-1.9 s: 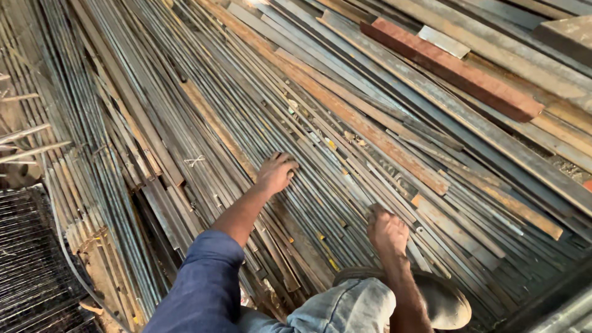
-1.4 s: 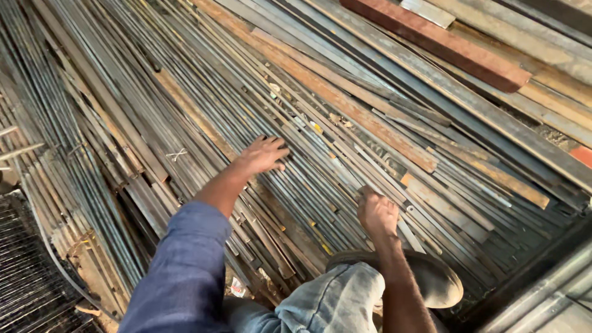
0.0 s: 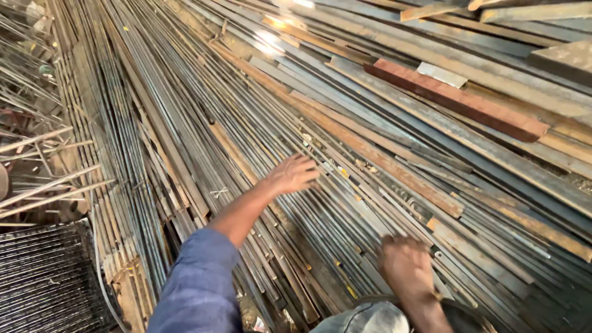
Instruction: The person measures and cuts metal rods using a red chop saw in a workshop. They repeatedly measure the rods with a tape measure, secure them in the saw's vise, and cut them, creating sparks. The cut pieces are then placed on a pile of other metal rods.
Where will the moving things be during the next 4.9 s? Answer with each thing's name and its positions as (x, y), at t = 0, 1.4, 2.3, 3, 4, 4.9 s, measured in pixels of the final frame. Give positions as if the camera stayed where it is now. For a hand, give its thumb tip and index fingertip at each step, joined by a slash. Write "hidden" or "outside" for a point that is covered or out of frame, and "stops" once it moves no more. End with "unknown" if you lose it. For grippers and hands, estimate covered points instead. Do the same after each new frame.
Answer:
long thin metal rod: hidden (522, 302) (534, 292) (532, 285) (520, 280) (518, 278)
left hand: (318, 189)/(317, 175) (500, 274)/(482, 258) (511, 273)/(499, 259) (505, 266)/(502, 251) (505, 267)/(486, 255) (499, 265)/(484, 253)

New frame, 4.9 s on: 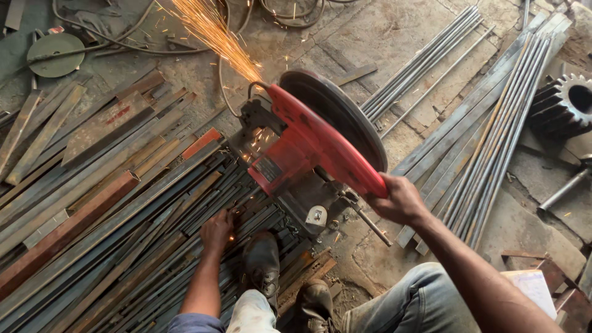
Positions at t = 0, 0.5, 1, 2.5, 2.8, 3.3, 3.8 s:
red chop saw: (310, 143) (300, 122) (275, 75) (295, 92) stops
tape measure with blue label: (316, 216) (316, 216) (316, 216) (313, 217) (313, 218) (288, 237) (274, 258)
long thin metal rod: (243, 201) (229, 212) (227, 213) (245, 200) (258, 195) stops
left hand: (232, 212)/(226, 218) (211, 235)/(197, 232) (146, 286)/(130, 291) (210, 232)/(197, 233) (249, 205)/(230, 205) (299, 247)/(286, 217) (292, 259)/(282, 249)
right hand: (368, 197)/(365, 185) (359, 159)/(363, 146) (325, 29)/(332, 27) (313, 228)/(316, 207) (317, 231)/(310, 205) (291, 221)/(289, 226) (289, 256)/(284, 241)

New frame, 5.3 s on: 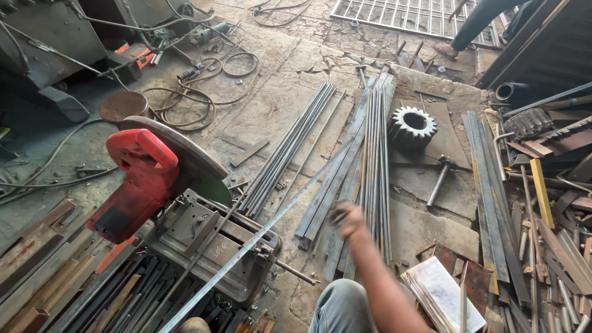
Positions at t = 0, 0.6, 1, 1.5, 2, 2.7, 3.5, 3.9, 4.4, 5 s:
tape measure with blue label: hidden (157, 320) (162, 306) (137, 323) (134, 325) (130, 323) (126, 319) (128, 320) (130, 322) (122, 318)
left hand: (172, 320)/(165, 325) (174, 306)/(171, 315) (177, 290)/(173, 293) (154, 306)/(149, 313) (152, 308)/(147, 315) (145, 306)/(139, 311) (143, 302)/(141, 309) (145, 303)/(143, 307) (148, 305)/(145, 309) (140, 301)/(136, 307)
right hand: (341, 206)/(341, 200) (237, 318)/(229, 306) (241, 330)/(226, 323) (240, 325)/(224, 320) (241, 324)/(225, 319) (244, 315)/(228, 311) (238, 315)/(221, 310) (236, 314)/(220, 308) (237, 314)/(219, 308) (239, 308)/(226, 301)

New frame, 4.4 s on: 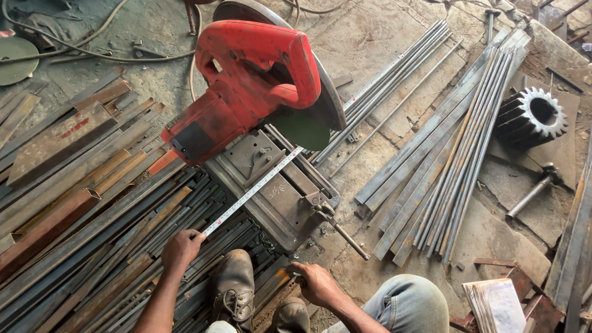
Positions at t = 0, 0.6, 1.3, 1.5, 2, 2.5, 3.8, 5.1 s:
tape measure with blue label: (185, 247) (181, 244) (175, 265) (170, 270) (174, 272) (175, 271) (184, 263) (210, 241)
small white chalk stick: hidden (297, 266) (250, 227) (236, 225) (208, 247) (208, 249) hidden (284, 207)
left hand: (203, 236)/(198, 238) (199, 233)/(193, 236) (202, 250)/(192, 252) (202, 252)/(192, 255) (206, 253)/(194, 258) (205, 253)/(194, 258) (214, 245)/(208, 246) (181, 277)/(173, 266)
right hand: (305, 279)/(287, 268) (307, 273)/(294, 263) (262, 229)/(260, 228) (247, 229)/(245, 223) (220, 247)/(218, 244) (219, 249)/(215, 245) (295, 199)/(292, 199) (340, 184)/(326, 188)

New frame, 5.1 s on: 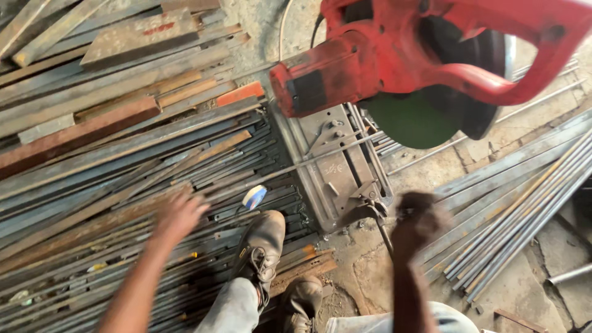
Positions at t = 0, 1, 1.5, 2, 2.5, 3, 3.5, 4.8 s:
red chop saw: (393, 60) (371, 75) (374, 87) (362, 99) (370, 120) (369, 120) stops
long thin metal rod: (259, 180) (275, 162) (264, 163) (262, 167) (265, 164) (267, 159) (265, 162) (261, 160)
left hand: (208, 208)/(203, 195) (251, 174)/(239, 170) (211, 185)/(199, 184) (231, 180)/(218, 183) (239, 175)/(227, 173) (240, 172)/(227, 171) stops
right hand: (422, 190)/(401, 187) (496, 53)/(495, 24) (453, 110)/(480, 77) (433, 144)/(454, 101) (424, 193)/(424, 189) (431, 200)/(431, 187) stops

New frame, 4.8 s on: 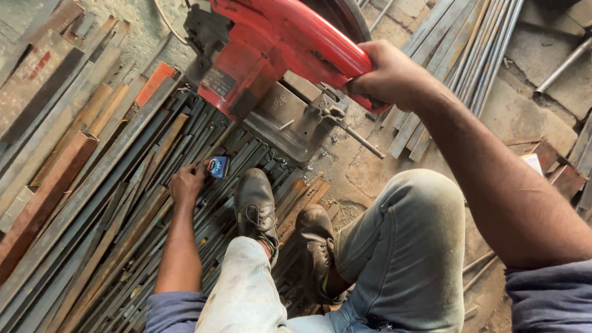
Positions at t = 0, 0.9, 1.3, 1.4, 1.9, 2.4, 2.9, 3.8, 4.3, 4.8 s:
red chop saw: (279, 51) (279, 56) (270, 57) (268, 58) (272, 66) (274, 86) (243, 69) outside outside outside
left hand: (207, 162)/(196, 168) (205, 163)/(193, 166) (217, 176)/(194, 166) (220, 179)/(194, 166) (222, 185)/(197, 162) (232, 169)/(216, 154) (332, 125)/(315, 72) outside outside outside
right hand: (348, 90)/(342, 75) (345, 100)/(346, 85) (333, 106)/(333, 92) (329, 108)/(329, 94) (335, 113)/(335, 99) (335, 130)/(330, 120) (349, 121)/(339, 98) (309, 39)/(306, 38) (317, 19)/(310, 12) (305, 12)/(303, 19)

